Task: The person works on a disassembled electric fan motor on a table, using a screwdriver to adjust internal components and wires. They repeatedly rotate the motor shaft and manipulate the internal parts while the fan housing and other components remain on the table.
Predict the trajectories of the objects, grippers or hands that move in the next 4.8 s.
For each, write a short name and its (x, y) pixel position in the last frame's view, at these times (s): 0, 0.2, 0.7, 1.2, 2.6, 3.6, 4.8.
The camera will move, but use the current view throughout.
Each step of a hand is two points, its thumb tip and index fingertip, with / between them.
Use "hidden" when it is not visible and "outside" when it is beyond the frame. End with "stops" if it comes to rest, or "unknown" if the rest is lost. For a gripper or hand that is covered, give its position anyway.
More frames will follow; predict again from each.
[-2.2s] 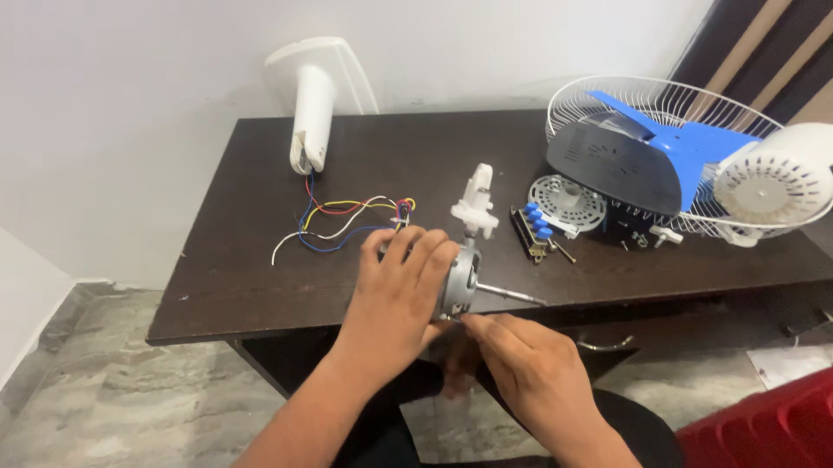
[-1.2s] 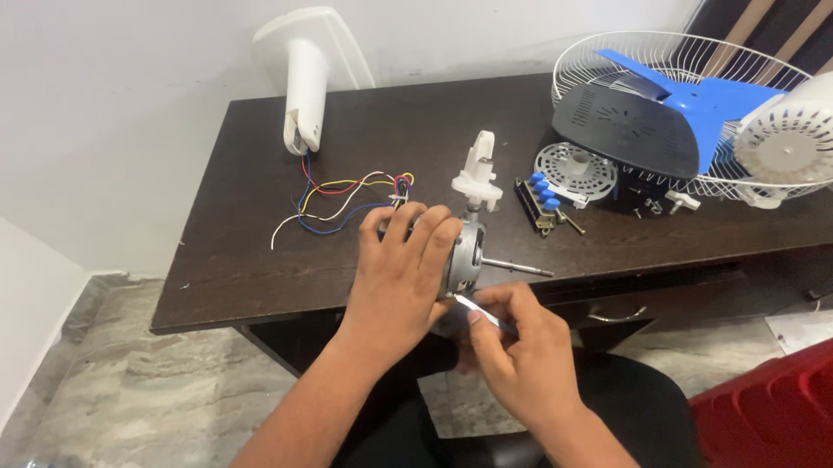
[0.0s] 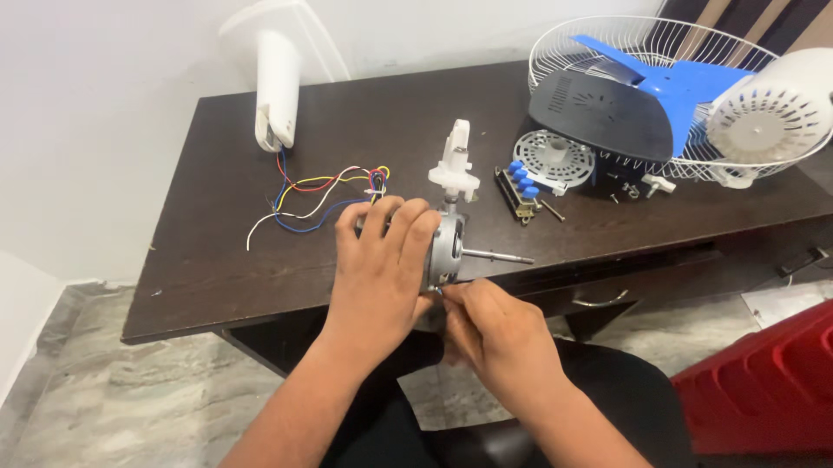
gray metal fan motor: (436, 250) (437, 252) (437, 253) (417, 247) (389, 241) (378, 250) (362, 251)
long metal bolt: (552, 209) (552, 209) (552, 209) (552, 209) (552, 209) (582, 203) (377, 238)
left hand: (432, 296)/(436, 217) (439, 296)/(435, 220) (445, 298)/(436, 222) (439, 286)/(411, 206) (401, 270)/(372, 194) (392, 285)/(366, 216) (388, 283)/(357, 212)
right hand: (445, 309)/(445, 294) (448, 307)/(445, 308) (455, 315)/(443, 327) (519, 271)/(516, 251) (457, 291)/(464, 257) (599, 208)/(603, 211) (390, 256)/(393, 243)

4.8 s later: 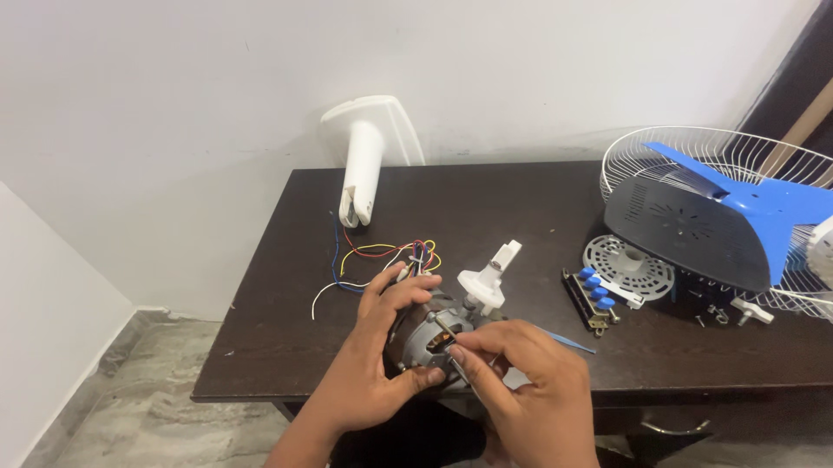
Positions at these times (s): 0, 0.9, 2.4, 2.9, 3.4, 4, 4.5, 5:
gray metal fan motor: (428, 338) (439, 341) (457, 323) (450, 349) (434, 342) (436, 344) stops
long metal bolt: (444, 326) (460, 321) hidden hidden (511, 442) (446, 321) (452, 325) (450, 327)
left hand: (450, 376)/(428, 298) (464, 377)/(436, 303) (484, 363)/(443, 272) (473, 385)/(443, 321) (461, 379)/(422, 300) (465, 376)/(423, 297) (464, 376)/(420, 297) (466, 400)/(422, 301)
right hand: (457, 351)/(462, 337) (485, 321)/(497, 330) (532, 452)/(517, 443) outside (528, 425)/(523, 406) (471, 326)/(474, 309) (479, 345)/(481, 333) (484, 341)/(485, 336)

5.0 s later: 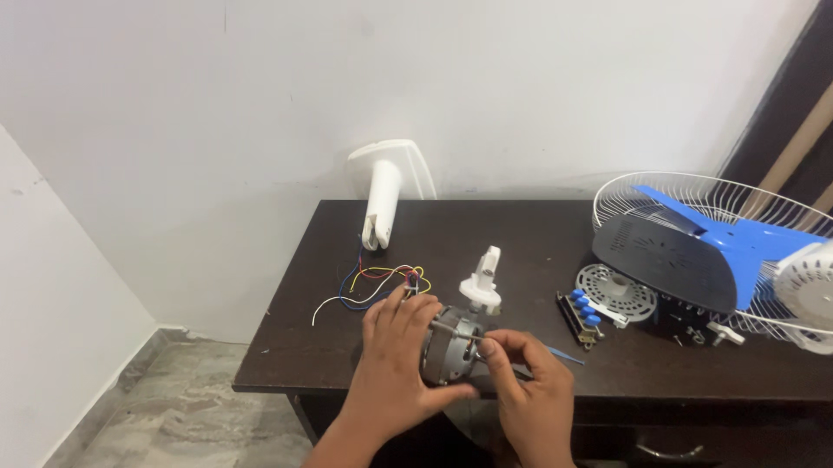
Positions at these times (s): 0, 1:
left hand: (471, 395)/(437, 306) (456, 360)/(456, 325)

